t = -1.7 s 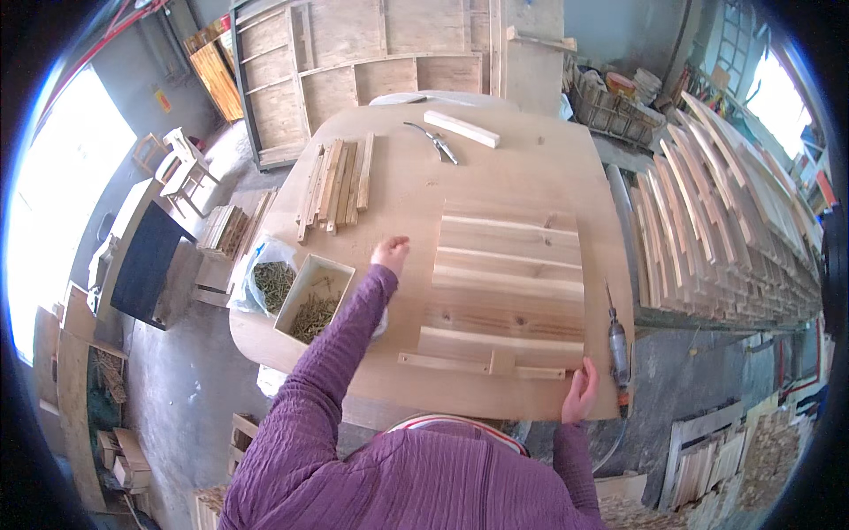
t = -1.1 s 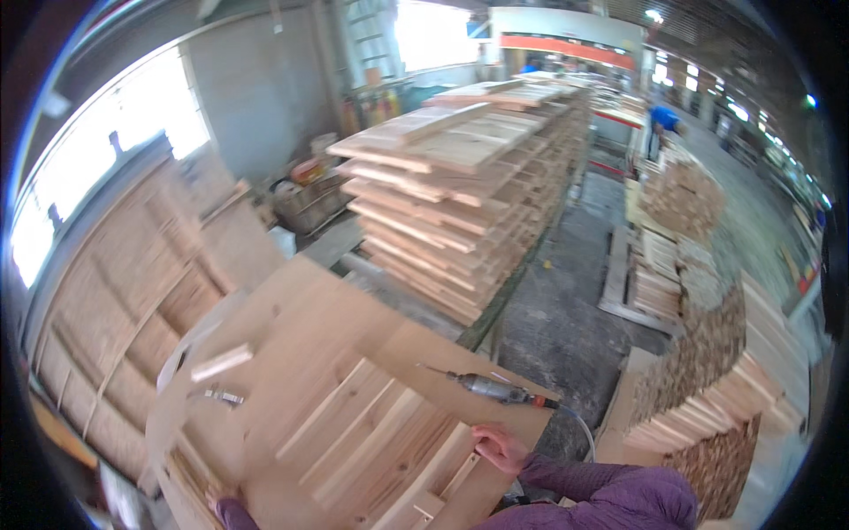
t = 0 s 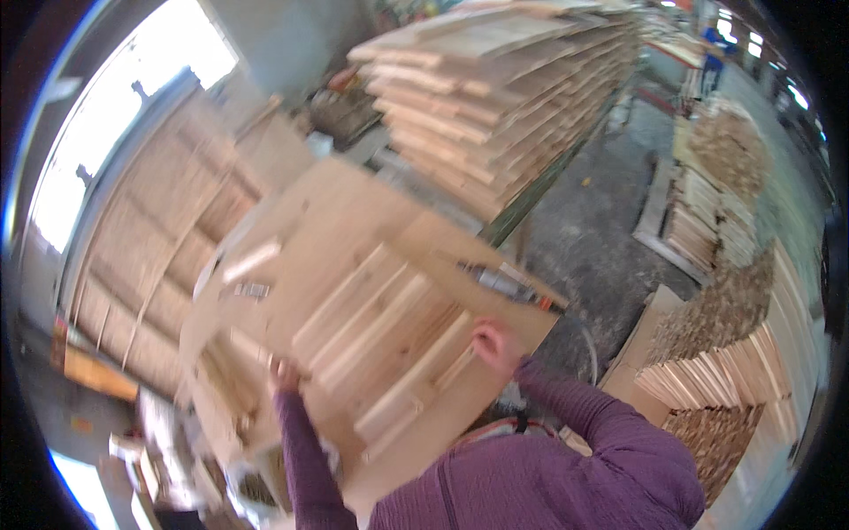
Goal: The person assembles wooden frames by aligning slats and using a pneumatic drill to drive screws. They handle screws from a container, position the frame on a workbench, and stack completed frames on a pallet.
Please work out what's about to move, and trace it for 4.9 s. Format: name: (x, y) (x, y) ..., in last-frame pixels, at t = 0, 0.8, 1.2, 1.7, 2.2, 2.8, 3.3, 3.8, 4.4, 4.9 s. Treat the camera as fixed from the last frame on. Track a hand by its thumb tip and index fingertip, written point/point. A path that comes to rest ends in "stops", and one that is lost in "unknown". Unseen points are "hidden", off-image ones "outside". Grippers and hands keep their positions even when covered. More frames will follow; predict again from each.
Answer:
pneumatic screwdriver with air hose: (501, 282) (501, 282) (501, 282) (501, 282) (502, 284) (532, 285) (578, 301) (514, 261) (482, 242) (505, 247)
wooden slat with drilled holes: (261, 355) (367, 325) (371, 324) (376, 329) stops
left hand: (291, 358)/(285, 353) (418, 354)/(410, 349) (420, 353)/(411, 347) (396, 378)/(382, 364) (293, 455)/(279, 452) (308, 408)/(296, 405) (315, 398)/(305, 396) (318, 395)/(311, 393) (317, 399)/(314, 400) (319, 401)/(321, 403)
right hand: (478, 343)/(480, 337) (484, 336)/(484, 328) (483, 337)/(483, 328) (562, 291)/(533, 295) (559, 302)/(536, 310) (600, 283)/(587, 297) (610, 225)/(603, 265) (493, 188)/(499, 198) (470, 269)/(473, 253) (489, 267)/(493, 254)

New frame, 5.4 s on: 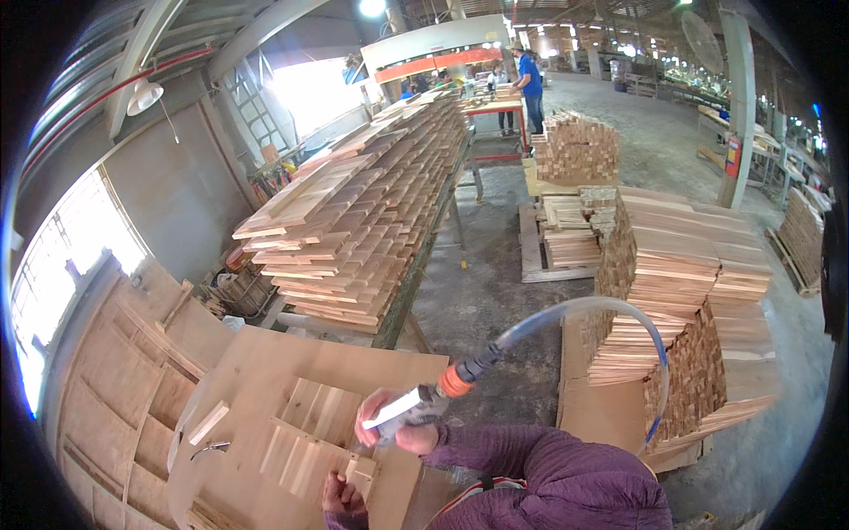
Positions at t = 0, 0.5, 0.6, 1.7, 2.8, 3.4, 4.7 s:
pneumatic screwdriver with air hose: (409, 411) (419, 482) (412, 492) (429, 373) (372, 322) (319, 404) (303, 426)
left hand: (327, 476)/(333, 471) (323, 497)/(335, 494) (318, 507)/(330, 504) (330, 503)/(334, 502) outside (334, 461)/(333, 456) (361, 470)/(351, 457)
right hand: (401, 436)/(364, 417) (416, 517)/(369, 494) (405, 526)/(360, 504) (499, 373)/(399, 356) (421, 310)/(346, 320) (356, 395)/(297, 414) (293, 430)/(288, 439)

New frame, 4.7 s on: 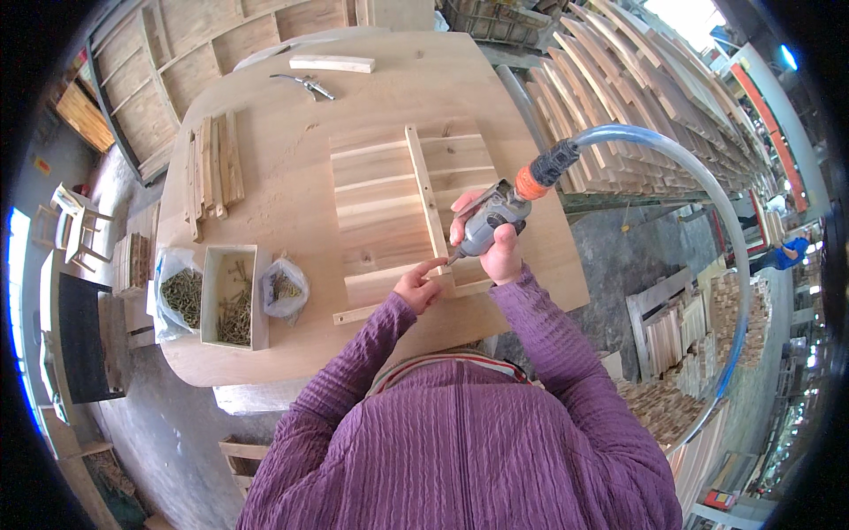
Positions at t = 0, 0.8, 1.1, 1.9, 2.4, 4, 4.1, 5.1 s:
pneumatic screwdriver with air hose: (494, 219) (460, 202) (464, 199) (483, 210) (496, 214) (565, 297) (566, 297) (630, 293)
left hand: (442, 284)/(446, 260) (434, 224)/(421, 206) (433, 223)/(419, 205) (441, 222)/(417, 181) (360, 207)/(368, 204) (415, 275)/(422, 284) (413, 274)/(422, 284) (291, 280)/(287, 279)
right hand: (506, 231)/(460, 205) (462, 225)/(443, 217) (459, 220)/(441, 209) (489, 230)/(448, 209) (500, 230)/(465, 208) (614, 341)/(531, 268) (614, 342)/(530, 267) (659, 352)/(619, 244)

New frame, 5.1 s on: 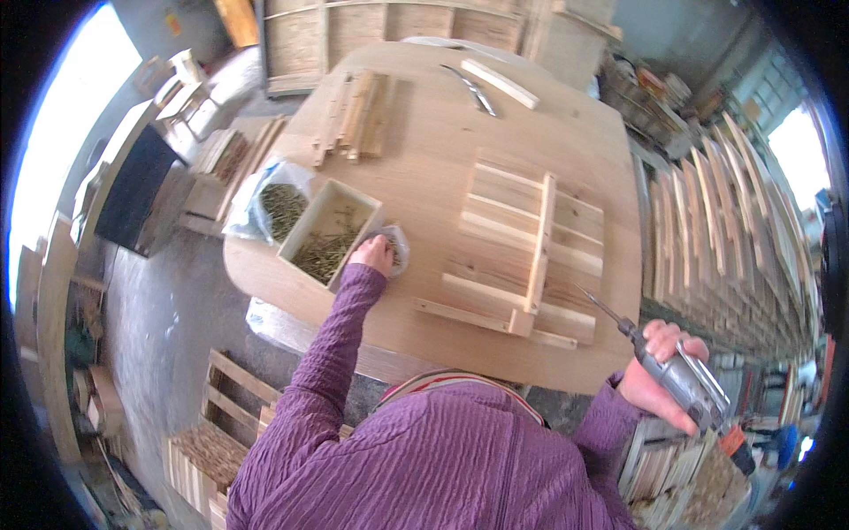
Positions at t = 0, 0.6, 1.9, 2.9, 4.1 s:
pneumatic screwdriver with air hose: (685, 384) (676, 364) (657, 340) (597, 178) (594, 175)
left hand: (387, 250)/(384, 248) (383, 253)/(385, 247) (524, 280)/(528, 276) (532, 247)/(537, 224) (504, 289)/(508, 276)
right hand: (684, 441)/(693, 343) (684, 422)/(681, 326) (667, 398)/(645, 302) (608, 179)/(578, 172) (579, 171)/(575, 171)

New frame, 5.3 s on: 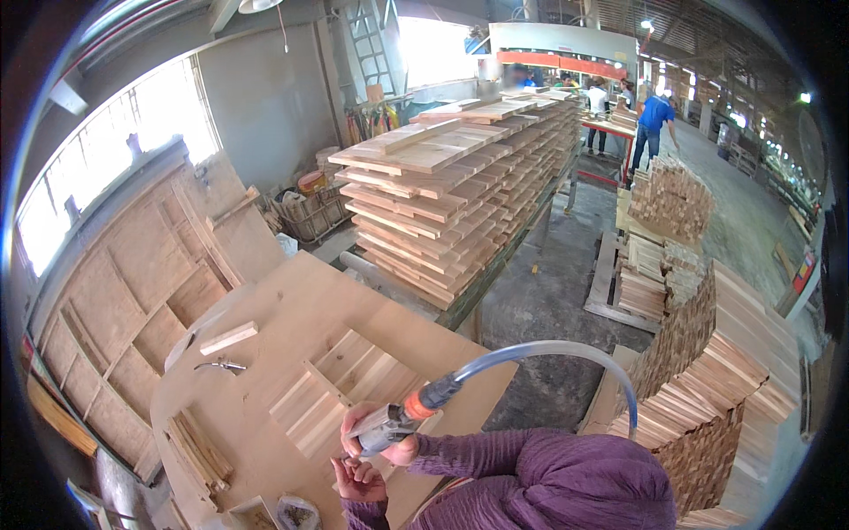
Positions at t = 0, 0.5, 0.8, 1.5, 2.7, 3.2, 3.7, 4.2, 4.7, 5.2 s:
pneumatic screwdriver with air hose: (386, 428) (417, 399) (407, 406) (416, 407) (414, 407) (415, 409) (407, 412) (432, 404) (402, 402) (371, 380)
left hand: (328, 462)/(343, 459) (258, 519)/(248, 520) (267, 523)/(249, 524) (302, 502)/(293, 493) (287, 504)/(279, 500) (290, 510)/(283, 505) (287, 505)/(282, 501) (318, 457)/(318, 452) (330, 441)/(330, 438) (334, 421)/(333, 414)
right hand: (407, 442)/(342, 428) (454, 420)/(374, 387) (449, 424)/(365, 399) (461, 428)/(375, 394) (459, 430)/(376, 396) (452, 434)/(372, 397) (442, 434)/(364, 402) (464, 438)/(366, 408) (428, 428)/(343, 406) (384, 397)/(325, 379)

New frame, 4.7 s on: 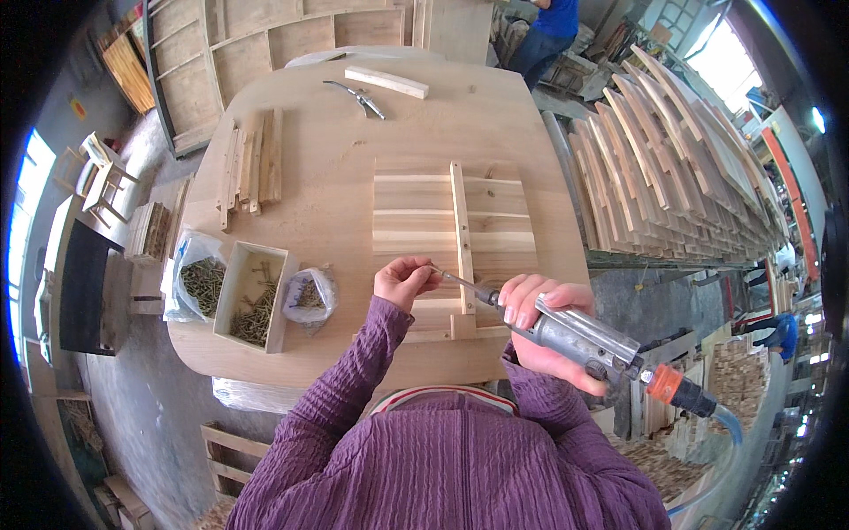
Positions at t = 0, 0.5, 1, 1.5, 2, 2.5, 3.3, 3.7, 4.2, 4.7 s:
pneumatic screwdriver with air hose: (584, 341) (556, 268) (509, 114) (491, 110) (490, 106) (572, 219) (577, 287) stops
wooden slat with drilled holes: (463, 236) (463, 236) (463, 236) (463, 236) (463, 236) (463, 236) (463, 236) (464, 231) (459, 214) (450, 210)
striped wooden panel: (454, 244) (454, 244) (454, 244) (454, 244) (454, 244) (454, 244) (454, 244) (463, 239) (463, 223) (478, 196)
left hand: (425, 267)/(427, 263) (447, 252)/(450, 243) (459, 182)/(461, 161) (469, 246)/(468, 223) (464, 322)/(469, 292) (465, 318)/(471, 297) (459, 279)/(438, 247) (468, 257)/(450, 216) (461, 222)/(447, 193) (448, 207)/(448, 183)
right hand: (602, 404)/(557, 300) (580, 322)/(531, 234) (514, 112)/(492, 101) (490, 99)/(473, 105) (491, 96)/(476, 99) (592, 214)/(558, 207) (571, 305)/(576, 298) (557, 327)/(562, 320) (554, 327)/(557, 323) (554, 326)/(552, 322)

